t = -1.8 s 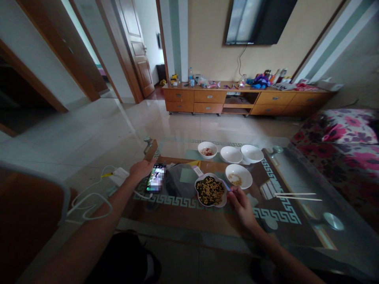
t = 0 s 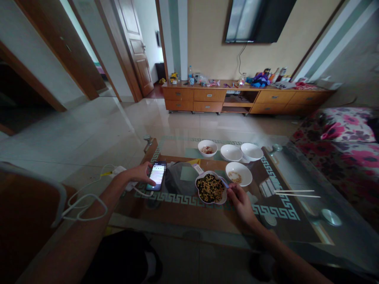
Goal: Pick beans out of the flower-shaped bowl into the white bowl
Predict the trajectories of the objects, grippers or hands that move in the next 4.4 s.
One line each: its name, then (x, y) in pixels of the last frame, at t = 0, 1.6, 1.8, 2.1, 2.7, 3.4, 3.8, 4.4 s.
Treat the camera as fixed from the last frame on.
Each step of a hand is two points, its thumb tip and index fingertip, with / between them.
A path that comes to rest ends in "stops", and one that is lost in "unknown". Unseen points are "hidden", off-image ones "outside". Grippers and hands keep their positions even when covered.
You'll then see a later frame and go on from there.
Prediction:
left hand: (155, 184)/(153, 169) (157, 167)/(150, 171) (156, 163)/(151, 170) (155, 163)/(152, 168) stops
right hand: (228, 189)/(228, 190) (227, 187)/(227, 189) (227, 182)/(226, 184) (222, 187)/(219, 187) (224, 185)/(221, 185) (226, 185)/(225, 186) (226, 184)/(225, 186) (228, 181)/(226, 180)

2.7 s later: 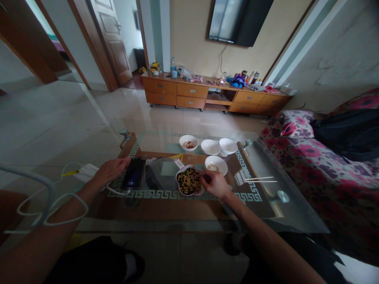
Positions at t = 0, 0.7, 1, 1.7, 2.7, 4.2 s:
blue tweezers: (199, 176) (201, 175) (201, 174) (203, 173) (210, 186) (215, 183)
right hand: (203, 178)/(200, 178) (205, 178)/(204, 179) (205, 177)/(204, 179) (207, 174)/(205, 173) (206, 185)/(210, 193) (207, 182)/(208, 190)

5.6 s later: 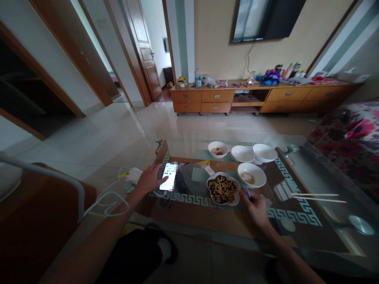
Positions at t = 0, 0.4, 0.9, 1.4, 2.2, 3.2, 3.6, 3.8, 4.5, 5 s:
left hand: (166, 177)/(163, 165) (165, 174)/(162, 165) (159, 173)/(164, 166) (160, 175)/(164, 166) (162, 177)/(166, 171) (160, 176)/(165, 167) (159, 177)/(165, 174) (160, 177)/(166, 169) stops

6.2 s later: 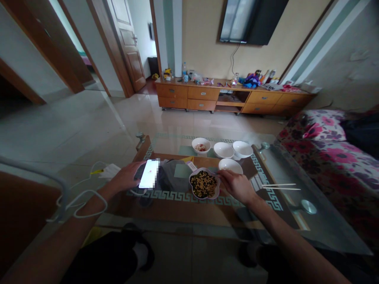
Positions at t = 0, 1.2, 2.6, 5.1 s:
blue tweezers: (217, 175) (212, 176) (232, 154) (227, 183)
right hand: (220, 175)/(217, 175) (214, 178)/(214, 179) (232, 155)/(232, 155) (229, 188)/(230, 184)

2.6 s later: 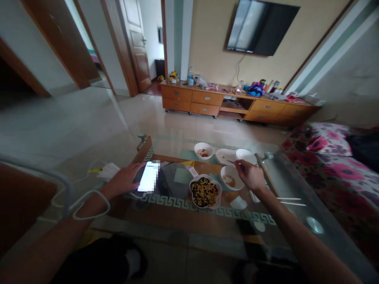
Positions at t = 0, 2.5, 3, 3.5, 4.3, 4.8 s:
blue tweezers: (233, 163) (227, 193) (225, 192) stops
left hand: (137, 183)/(143, 164) (142, 180)/(147, 169) (145, 173)/(140, 157) (142, 179)/(142, 159) stops
right hand: (233, 163)/(233, 163) (229, 198)/(230, 194) (228, 197)/(229, 192) (225, 196)/(226, 192) stops

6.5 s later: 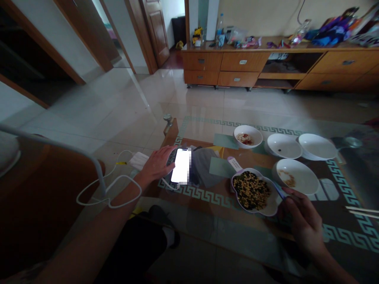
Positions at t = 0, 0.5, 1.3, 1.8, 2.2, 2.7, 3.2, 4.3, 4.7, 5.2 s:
blue tweezers: (280, 192) (280, 192) (279, 192) (278, 192) (279, 192) (279, 192) (288, 192) (285, 193) stops
left hand: (173, 163)/(177, 147) (174, 169)/(178, 147) (174, 159)/(175, 145) (174, 169)/(177, 147) (176, 161)/(175, 145) (172, 159)/(175, 146) (170, 160)/(177, 147) (178, 168)/(182, 161) (177, 167)/(182, 158) (182, 169)/(185, 160)
right hand: (285, 198)/(283, 191) (285, 198)/(282, 191) (283, 198)/(281, 191) (284, 199)/(282, 192) (282, 199)/(281, 192) (282, 199)/(282, 192) (293, 199)/(292, 192) (288, 199)/(289, 192) stops

